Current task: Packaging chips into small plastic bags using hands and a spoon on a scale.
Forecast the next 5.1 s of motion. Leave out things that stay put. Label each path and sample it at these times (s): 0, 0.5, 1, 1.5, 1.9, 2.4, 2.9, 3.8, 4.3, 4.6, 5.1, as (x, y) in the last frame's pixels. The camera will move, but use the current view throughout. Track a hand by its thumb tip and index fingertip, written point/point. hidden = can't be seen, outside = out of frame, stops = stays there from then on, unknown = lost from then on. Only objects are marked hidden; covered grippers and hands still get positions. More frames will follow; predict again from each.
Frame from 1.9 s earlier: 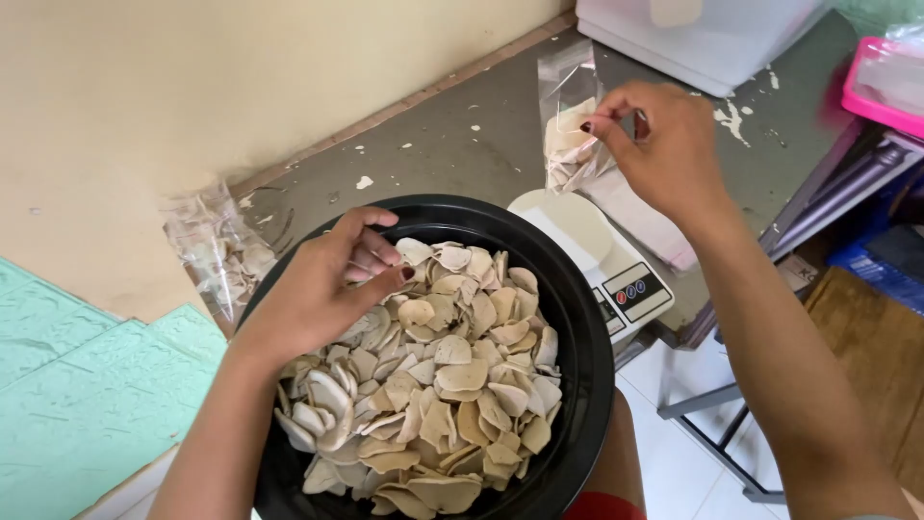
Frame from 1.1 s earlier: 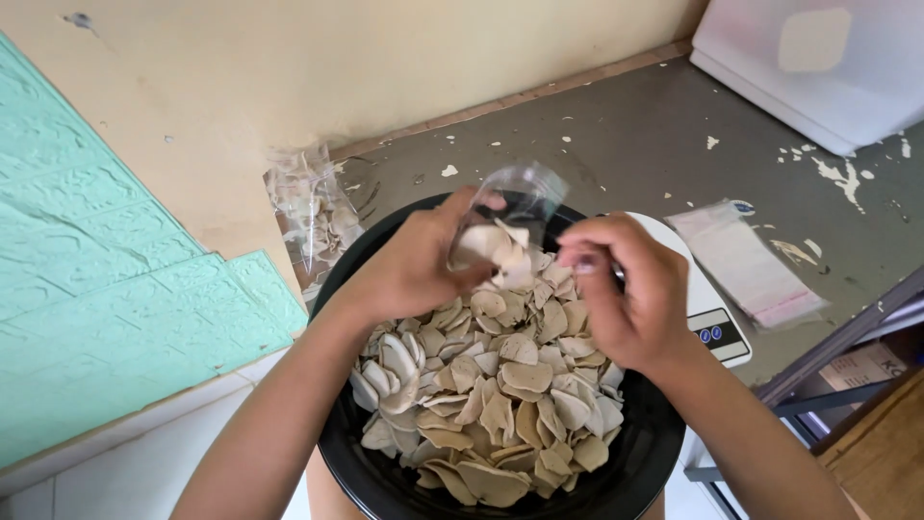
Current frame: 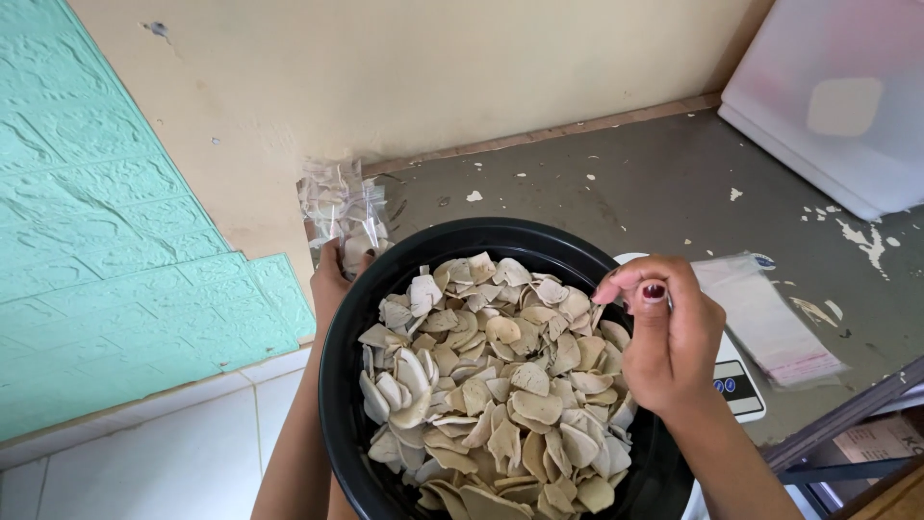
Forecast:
small clear plastic bag with adhesive flap: (762, 318) (762, 318) (762, 318) (762, 318) (804, 307) outside (548, 264) (549, 235) (550, 241) (553, 239) (561, 263)
left hand: (371, 255)/(349, 242) (362, 254)/(331, 241) (355, 253)/(335, 258) (348, 254)/(329, 259) (345, 252)/(326, 260) (360, 253)/(325, 246) (421, 177)/(402, 136) (518, 269)/(543, 210) (520, 264)/(541, 219) (523, 267)/(529, 217) (529, 287)/(550, 256)
right hand: (656, 279)/(614, 286) (669, 278)/(623, 288) outside/(898, 269) (803, 354)/(829, 349) (808, 370)/(806, 365) (912, 308)/(922, 324) (578, 256)/(583, 250) (564, 268)/(588, 231) (581, 258)/(587, 239) (581, 259)/(587, 248) (596, 275)/(553, 271)

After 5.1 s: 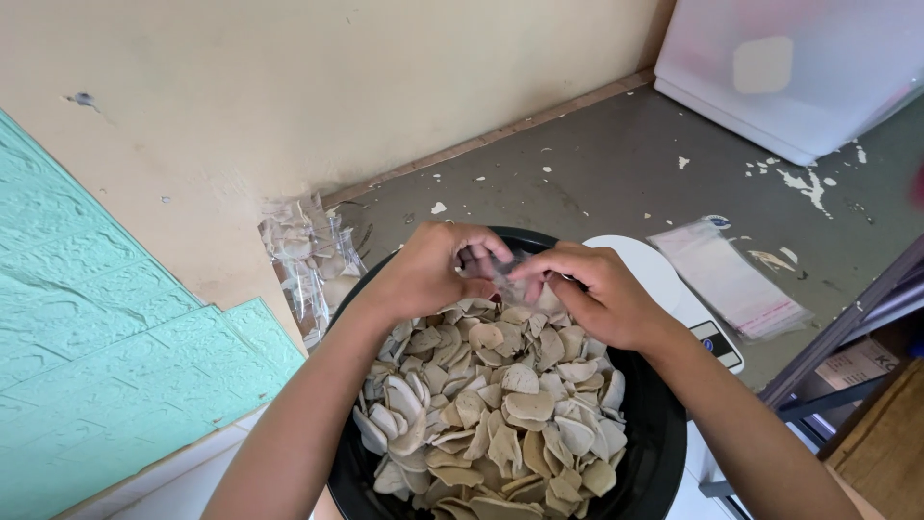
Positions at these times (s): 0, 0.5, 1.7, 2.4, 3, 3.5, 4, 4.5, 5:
small clear plastic bag with adhesive flap: (513, 280) (508, 291) (525, 253) (512, 268) (490, 313) (483, 279) (481, 249) (463, 289) (459, 294)
metal spoon: hidden hidden hidden hidden hidden (587, 244) (583, 292) (567, 292) (561, 300)
left hand: (497, 298)/(511, 264) (516, 303)/(533, 266) (480, 303)/(484, 233) (437, 238)/(455, 207) (488, 274)/(524, 267) (492, 260)/(501, 265) (477, 249)/(489, 251) (474, 259)/(475, 267) (472, 265)/(473, 275)
right hand: (557, 275)/(515, 280) (519, 295)/(517, 282) (526, 292)/(539, 224) (532, 309)/(530, 238) (517, 332)/(505, 295) (614, 251)/(579, 222) (618, 212)/(601, 226) (569, 222)/(584, 237) (557, 234)/(571, 247)

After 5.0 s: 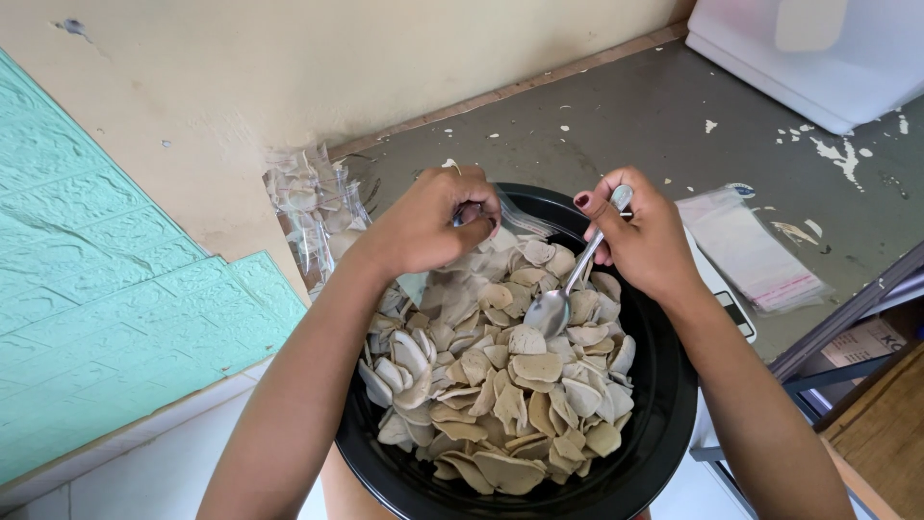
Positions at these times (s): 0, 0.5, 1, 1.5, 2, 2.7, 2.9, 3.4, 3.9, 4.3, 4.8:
small clear plastic bag with adhesive flap: (474, 253) (472, 254) (468, 259) (462, 270) (464, 268) (468, 262) (466, 262) (464, 259) (454, 254) (467, 250) (475, 215)
metal spoon: (580, 263) (576, 272) (563, 276) (605, 224) (589, 218) (574, 211) (573, 235) (561, 237) (604, 213) (597, 195) (646, 196)
left hand: (490, 221)/(490, 233) (493, 229)/(495, 236) (491, 235)/(492, 242) (481, 243)/(473, 252) (499, 240)/(504, 243) (490, 235)/(480, 244) (492, 236)/(482, 244) (494, 231)/(479, 242) (473, 218)/(457, 229) (490, 226)/(489, 233) (474, 193)/(483, 200)
right hand: (582, 193)/(595, 208) (572, 202)/(588, 212) (564, 217)/(580, 212) (671, 152)/(680, 157) (653, 157)/(638, 178) (620, 172)/(599, 198) (607, 180)/(589, 210) (601, 188)/(592, 201) (678, 158)/(668, 163) (685, 154)/(665, 161) (752, 159)/(723, 171)

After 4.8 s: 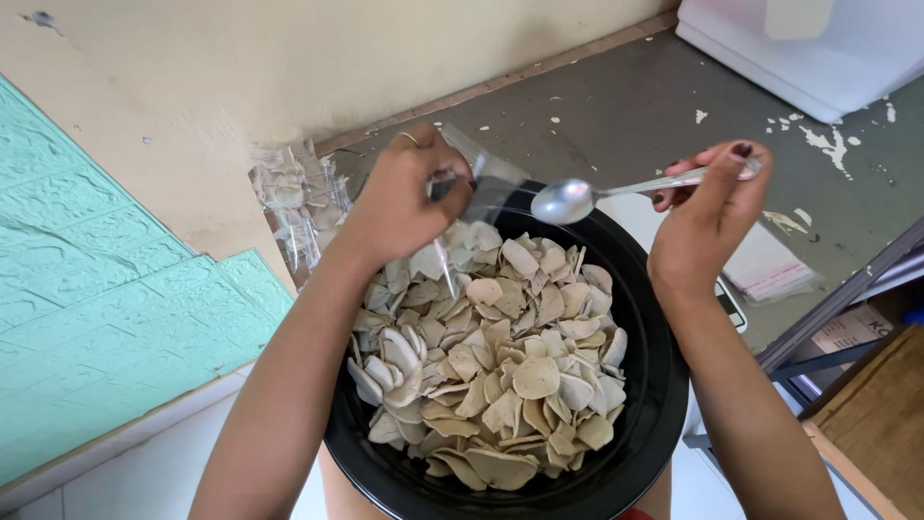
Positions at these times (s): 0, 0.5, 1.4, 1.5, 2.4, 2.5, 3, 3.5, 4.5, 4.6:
small clear plastic bag with adhesive flap: (462, 209) (468, 199) (475, 213) (475, 214) (473, 227) (473, 232) (474, 248) (473, 246) (467, 216) (466, 216)
metal spoon: (635, 188) (548, 227) (542, 267) (543, 265) (561, 257) (568, 255) (599, 189) (563, 192) (556, 231) (555, 231)
left hand: (461, 187)/(470, 194) (464, 177)/(468, 175) (473, 190)/(475, 193) (473, 192)/(475, 194) (475, 199)/(472, 204) (478, 212)/(475, 216) (488, 233)/(496, 232) (495, 224)/(505, 220) (479, 201)/(476, 201) (477, 202)/(473, 203)
right hand: (741, 149)/(712, 161) (597, 175)/(574, 196) (562, 201)/(555, 228) (569, 201)/(558, 227) (592, 176)/(582, 206) (613, 165)/(601, 195) (691, 143)/(660, 169) (634, 160)/(603, 176) (609, 168)/(586, 196) (609, 167)/(587, 197)

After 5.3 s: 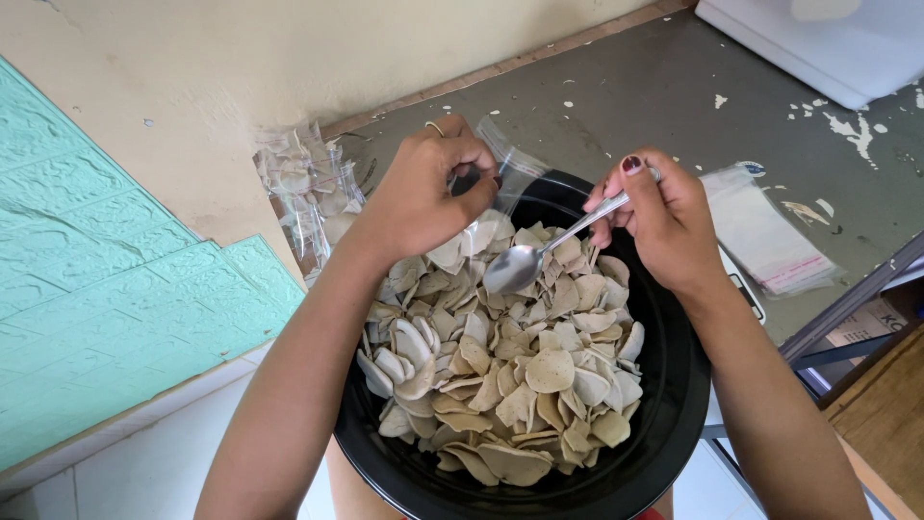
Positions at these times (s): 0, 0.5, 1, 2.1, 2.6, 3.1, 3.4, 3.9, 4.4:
metal spoon: (569, 231) (515, 287) (454, 342) (445, 364) (471, 336) (522, 276) (519, 287) (467, 330) (518, 290)
right hand: (631, 161)/(607, 193) (566, 224)/(540, 253) (497, 314)/(479, 318) (469, 324)/(474, 343) (514, 279)/(505, 299) (585, 244)/(559, 264) (577, 240)/(552, 264) (509, 278)/(494, 303) (591, 203)/(569, 242)

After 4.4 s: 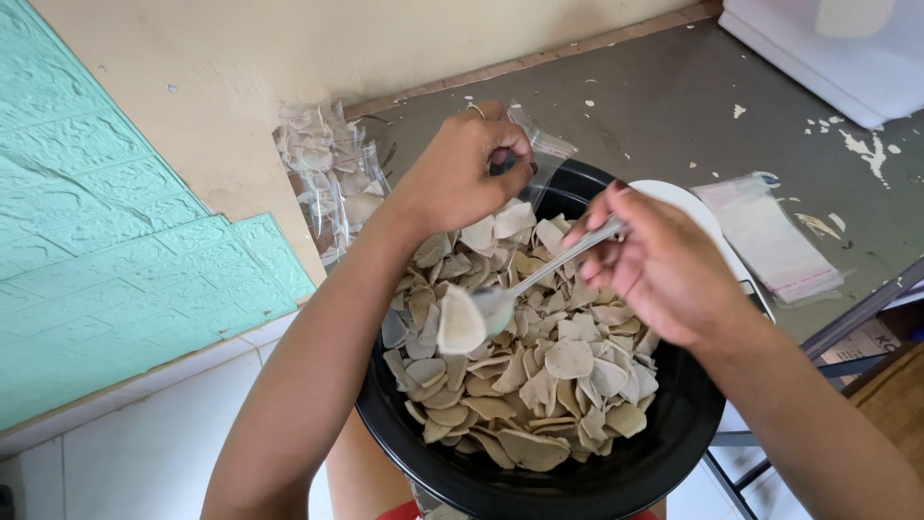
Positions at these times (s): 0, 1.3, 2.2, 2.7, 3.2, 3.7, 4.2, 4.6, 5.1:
small clear plastic bag with adhesive flap: (513, 185) (508, 193) (516, 190) (516, 192) (516, 189) (516, 187) (520, 193) (533, 194) (527, 185)
metal spoon: (537, 276) (665, 170) (543, 267) (511, 279) (491, 281) (581, 223) (660, 142) (583, 175) (619, 215)
left hand: (524, 167)/(519, 185) (533, 173)/(531, 182) (536, 174)/(527, 188) (536, 173)/(528, 186) (539, 169)/(533, 174) (531, 173)/(529, 177) (537, 189)/(549, 192) (548, 193)/(560, 194) (532, 176)/(546, 177)
right hand: (617, 193)/(592, 231) (791, 167)/(742, 165) (595, 204)/(579, 236) (555, 225)/(539, 248) (547, 211)/(530, 240) (669, 129)/(640, 169) (799, 103)/(752, 121) (659, 139)/(626, 157) (735, 144)/(697, 170)

